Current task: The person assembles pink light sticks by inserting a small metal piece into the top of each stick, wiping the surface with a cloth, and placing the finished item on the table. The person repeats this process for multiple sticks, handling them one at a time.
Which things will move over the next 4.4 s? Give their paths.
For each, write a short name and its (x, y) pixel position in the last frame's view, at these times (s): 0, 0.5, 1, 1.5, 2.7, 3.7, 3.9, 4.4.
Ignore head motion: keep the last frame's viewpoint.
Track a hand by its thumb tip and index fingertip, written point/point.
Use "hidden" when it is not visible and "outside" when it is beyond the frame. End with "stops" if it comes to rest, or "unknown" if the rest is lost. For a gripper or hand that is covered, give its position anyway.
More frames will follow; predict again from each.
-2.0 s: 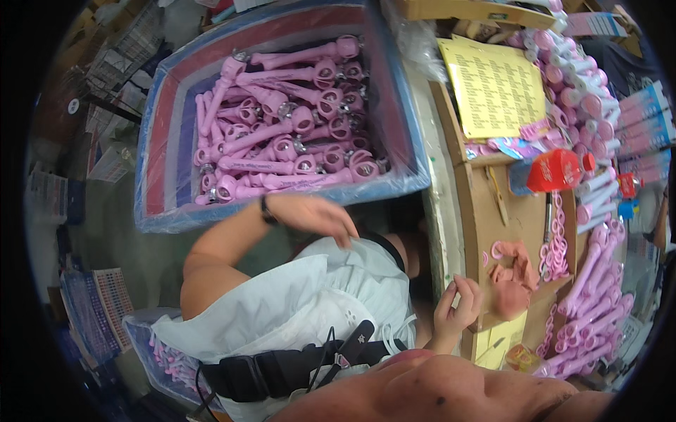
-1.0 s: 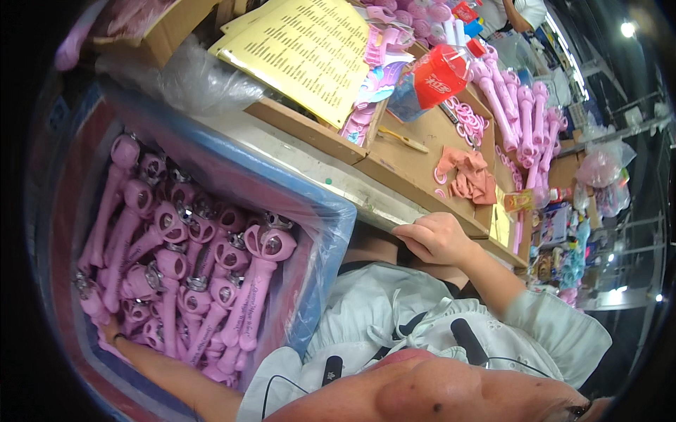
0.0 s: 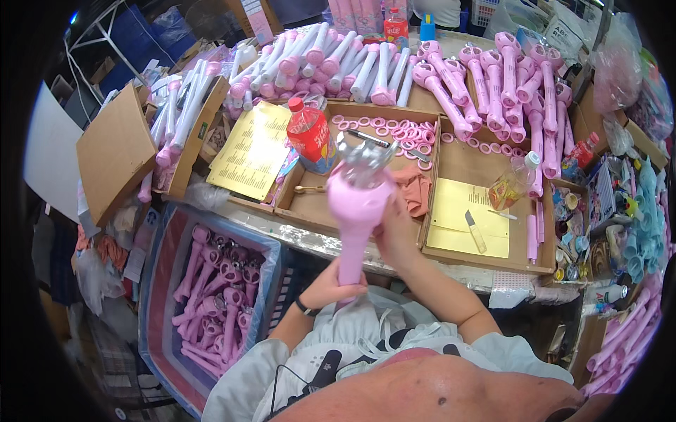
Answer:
pink light stick with silver crown: (355, 230) (341, 192) (338, 194) (351, 195) (378, 202) (255, 238) (257, 241) (307, 239)
orange cloth: (414, 190) (404, 158) (413, 155) (367, 185) (387, 174) (365, 243) (367, 244) (399, 243)
left hand: (364, 290)/(362, 266) (361, 248)/(355, 233) (367, 237)/(363, 225) (384, 239)/(379, 227) (383, 264)/(381, 240) (209, 251)/(239, 188) (205, 249)/(239, 186) (331, 238)/(331, 214)
right hand: (383, 197)/(378, 177) (426, 146)/(428, 132) (426, 130)/(425, 119) (346, 193)/(350, 173) (420, 141)/(410, 138) (344, 290)/(344, 266) (344, 292)/(341, 273) (375, 253)/(368, 219)

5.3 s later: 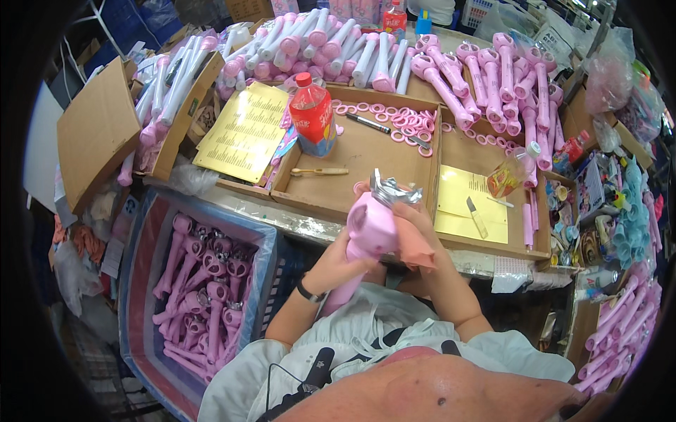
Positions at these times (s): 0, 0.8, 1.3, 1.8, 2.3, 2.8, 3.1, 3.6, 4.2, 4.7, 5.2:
pink light stick with silver crown: (362, 248) (362, 253) (364, 272) (366, 264) (371, 251) (370, 225) (376, 239) (360, 245) (304, 235) (271, 241) (314, 228)
orange cloth: (412, 241) (413, 228) (418, 238) (428, 234) (416, 244) (390, 248) (412, 224) (415, 218) (392, 167) stops
small thin metal tool: (501, 202) (501, 202) (501, 202) (501, 202) (501, 202) (501, 202) (501, 202) (501, 202) (501, 202) (482, 191) (443, 205)
left hand: (372, 266)/(369, 235) (335, 230)/(372, 233) (340, 235)/(385, 245) (344, 234)/(386, 241) (343, 229)/(375, 229) (376, 245)/(349, 206) (390, 260)/(362, 218) (367, 266)/(356, 216) (265, 244)/(287, 206) (232, 249)/(253, 203) (281, 202)/(317, 197)
right hand: (388, 208)/(373, 187) (403, 197)/(401, 178) (432, 209)/(387, 206) (408, 215)/(394, 203) (421, 210)/(409, 195) (409, 219)/(408, 190) (412, 203)/(397, 176) (406, 206)/(414, 183) (350, 263)/(356, 230) (481, 199)/(481, 197) (509, 209)/(511, 203)

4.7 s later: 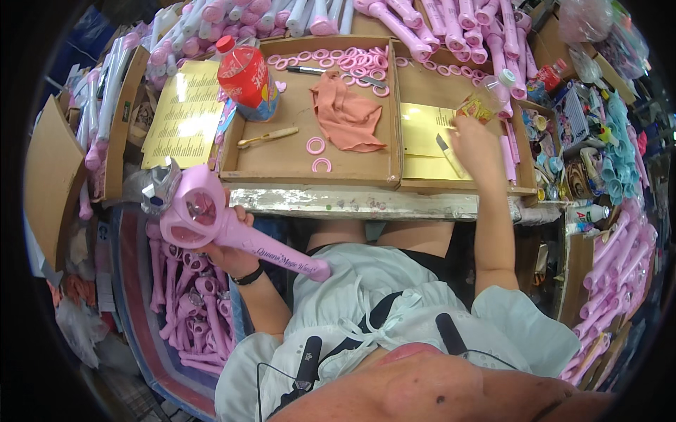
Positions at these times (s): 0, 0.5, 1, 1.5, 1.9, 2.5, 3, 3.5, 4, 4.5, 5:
pink light stick with silver crown: (230, 230) (270, 205) (301, 200) (301, 208) (299, 201) (293, 194) (298, 190) (303, 192) (284, 195) (288, 191) (292, 190)
small thin metal tool: (453, 128) (410, 150) (326, 196) (340, 180) (318, 193) (334, 194) (333, 191) (333, 193) (303, 186) (317, 186) (327, 190)
left hand: (193, 252)/(203, 194) (227, 186)/(265, 168) (299, 185)/(281, 166) (264, 184)/(314, 172) (278, 177)/(303, 173) (302, 188)/(283, 164) (311, 195)/(265, 170) (319, 199)/(264, 174) (259, 166)/(290, 169) (295, 181)/(281, 167) (311, 195)/(281, 174)
right hand: (453, 136)/(452, 133) (485, 143)/(486, 137) (339, 198)/(333, 185) (356, 187)/(354, 176) (344, 198)/(340, 188) (341, 201)/(342, 189) (345, 199)/(348, 193) (347, 190)/(343, 192) (332, 188)/(335, 180) (332, 187)/(335, 181) (339, 188)/(339, 185)

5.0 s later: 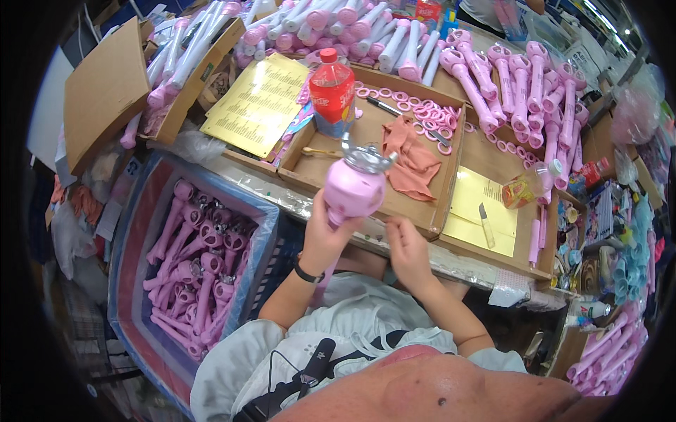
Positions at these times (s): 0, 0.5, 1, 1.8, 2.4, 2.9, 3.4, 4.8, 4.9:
pink light stick with silver crown: (344, 209) (355, 218) (331, 201) (357, 189) (358, 193) (348, 193) (362, 195) (362, 197) (332, 193)
small thin metal tool: (382, 219) (384, 233) (395, 248) (392, 275) (397, 271) (414, 259) (397, 268) (463, 220) (489, 237)
left hand: (360, 220)/(339, 191) (365, 236)/(337, 194) (334, 215)/(331, 176) (341, 186)/(367, 170) (348, 191)/(365, 171) (365, 194)/(319, 152) (359, 177)/(340, 152) (341, 179)/(364, 167) (304, 172)/(336, 160)
right hand: (388, 222)/(387, 219) (385, 240)/(382, 241) (373, 266)/(381, 259) (362, 281)/(386, 271) (366, 287)/(389, 274) (398, 263)/(402, 263) (366, 284)/(388, 272) (448, 213)/(453, 217) (476, 229)/(479, 236)

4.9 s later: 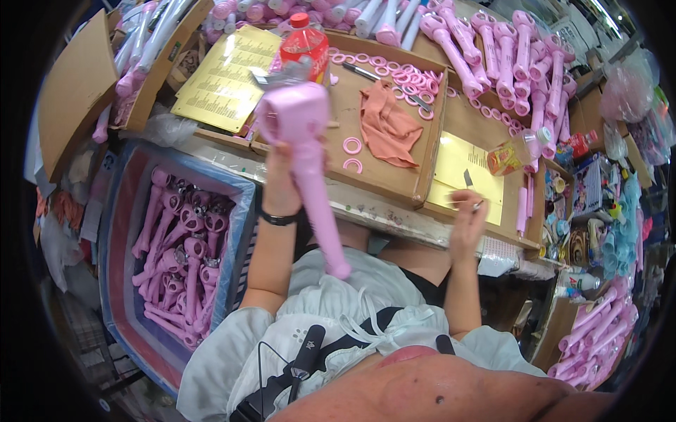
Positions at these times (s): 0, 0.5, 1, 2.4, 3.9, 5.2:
pink light stick with silver crown: (307, 164) (330, 198) (338, 208) (341, 203) (343, 157) (284, 176)
small thin metal tool: (476, 206) (495, 206) (511, 205) stops
small knife with wooden handle: (469, 184) (471, 187) (457, 169) hidden (473, 189) (473, 189)
left hand: (276, 144)/(311, 129) (335, 168)/(336, 147) (352, 176)/(349, 157) (352, 178)/(348, 158) (312, 156)/(309, 120) (303, 186)/(296, 153)
right hand: (462, 197)/(465, 204) (473, 195)/(484, 190) (455, 177)/(457, 175) (396, 171)/(404, 171) (345, 241)/(353, 220) (351, 248)/(360, 223)

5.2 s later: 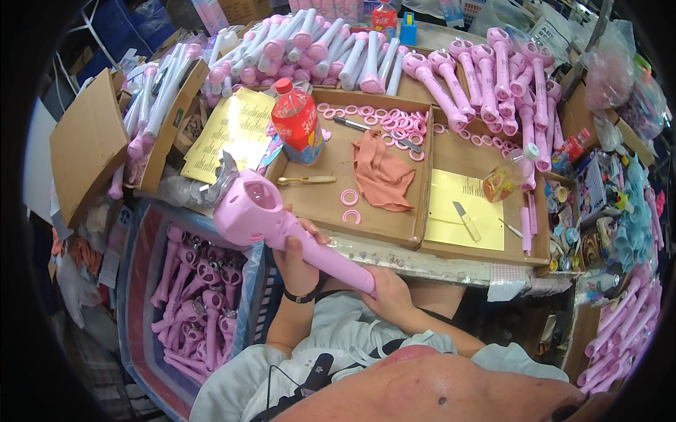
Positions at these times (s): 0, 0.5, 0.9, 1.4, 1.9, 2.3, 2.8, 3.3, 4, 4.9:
pink light stick with silver crown: (287, 232) (285, 230) (301, 230) (307, 232) (323, 231) (311, 236) (238, 262) (242, 282) (248, 288) (300, 265)
orange cloth: (381, 172) (375, 172) (374, 168) (380, 152) (348, 233) (347, 221) (359, 231) (370, 238) (376, 198) (345, 197)
left hand: (301, 241)/(295, 210) (279, 231)/(291, 218) (297, 226)/(302, 211) (305, 225)/(307, 208) (304, 231)/(322, 208) (315, 246)/(308, 212) (187, 288)/(203, 230) (199, 327)/(184, 282) (285, 332)/(294, 309) (314, 261)/(327, 237)
right hand: (358, 292)/(364, 269) (393, 191)/(393, 177) (390, 183)/(389, 168) (384, 158)/(389, 150) (315, 255)/(330, 216) (311, 263)/(324, 226) (353, 284)/(351, 260) (374, 227)/(364, 229) (426, 123)/(417, 118) (344, 309)/(338, 283)

